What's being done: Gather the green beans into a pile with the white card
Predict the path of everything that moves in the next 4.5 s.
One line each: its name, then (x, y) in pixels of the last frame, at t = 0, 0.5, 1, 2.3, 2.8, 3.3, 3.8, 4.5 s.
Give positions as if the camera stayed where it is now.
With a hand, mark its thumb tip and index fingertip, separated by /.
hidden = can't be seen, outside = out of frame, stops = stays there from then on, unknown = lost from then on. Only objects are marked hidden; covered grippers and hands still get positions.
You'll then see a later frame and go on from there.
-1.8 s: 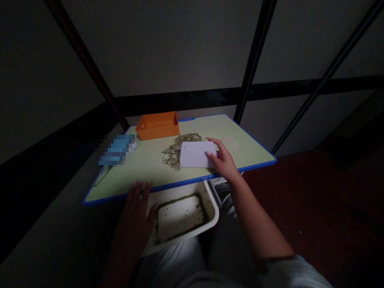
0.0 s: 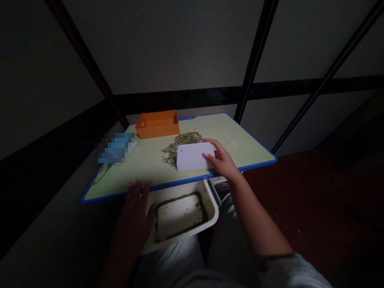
white plastic card: (195, 157) (193, 160) (163, 193) (206, 162) (224, 150) (223, 149) (210, 149) (195, 151)
right hand: (204, 154)/(203, 142) (202, 166)/(202, 148) (171, 206)/(162, 197) (216, 174)/(206, 164) (233, 161)/(224, 151) (233, 160)/(223, 150) (220, 152)/(218, 151) (202, 149)/(201, 146)

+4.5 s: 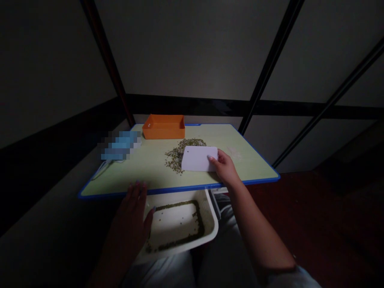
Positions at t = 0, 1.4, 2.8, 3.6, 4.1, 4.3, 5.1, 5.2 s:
white plastic card: (200, 158) (200, 161) (192, 170) (201, 157) (198, 161) stops
left hand: (151, 209)/(146, 186) (151, 209)/(146, 186) (151, 209)/(146, 186) (148, 209)/(145, 187) (146, 209)/(144, 187) (141, 210)/(142, 187) (135, 209)/(135, 190) (135, 209)/(135, 189)
right hand: (208, 157)/(207, 154) (209, 158)/(208, 156) (201, 169)/(200, 168) (209, 156)/(207, 154) (207, 158)/(203, 157) (206, 159)/(202, 159) (204, 161)/(201, 159) (206, 160)/(203, 157)

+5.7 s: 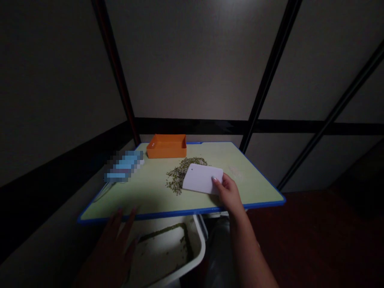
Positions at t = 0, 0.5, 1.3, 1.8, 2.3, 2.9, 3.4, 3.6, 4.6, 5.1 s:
white plastic card: (203, 178) (195, 180) (197, 180) (197, 180) (195, 181) (194, 182) (192, 182) (191, 183) (193, 193) (193, 196)
pile of green beans: (182, 170) (188, 165) (189, 164) (189, 164) (190, 165) (190, 166) (190, 167) (189, 167) (190, 171) (190, 171)
right hand: (212, 176)/(209, 173) (205, 178)/(201, 176) (207, 178)/(202, 175) (207, 178)/(202, 174) (204, 180)/(201, 178) (202, 181)/(199, 180) (201, 182)/(197, 182) (199, 184)/(197, 185) (206, 195)/(208, 203) (205, 195)/(208, 203)

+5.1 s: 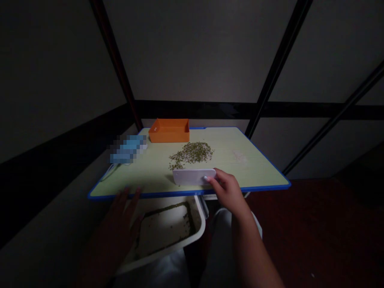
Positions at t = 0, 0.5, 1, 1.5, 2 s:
white plastic card: (194, 178) (159, 200) (192, 179) stops
right hand: (206, 177)/(209, 184) (174, 211)/(163, 204) (204, 188)/(200, 193) (207, 181)/(207, 191) (202, 181)/(202, 188)

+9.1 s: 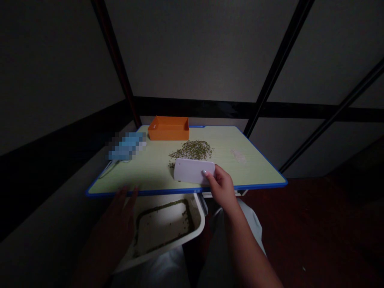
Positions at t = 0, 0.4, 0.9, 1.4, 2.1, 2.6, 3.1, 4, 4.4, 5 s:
white plastic card: (194, 171) (177, 183) (213, 160) (221, 158) (213, 158) (202, 161) (207, 159) (203, 161) (201, 161) (197, 163)
right hand: (205, 172)/(204, 177) (189, 182)/(189, 187) (222, 164)/(221, 169) (231, 161)/(227, 161) (221, 161)/(223, 152) (213, 163)/(214, 153) (218, 162)/(219, 152) (214, 164)/(213, 152) (213, 164)/(212, 153) (209, 165)/(207, 153)

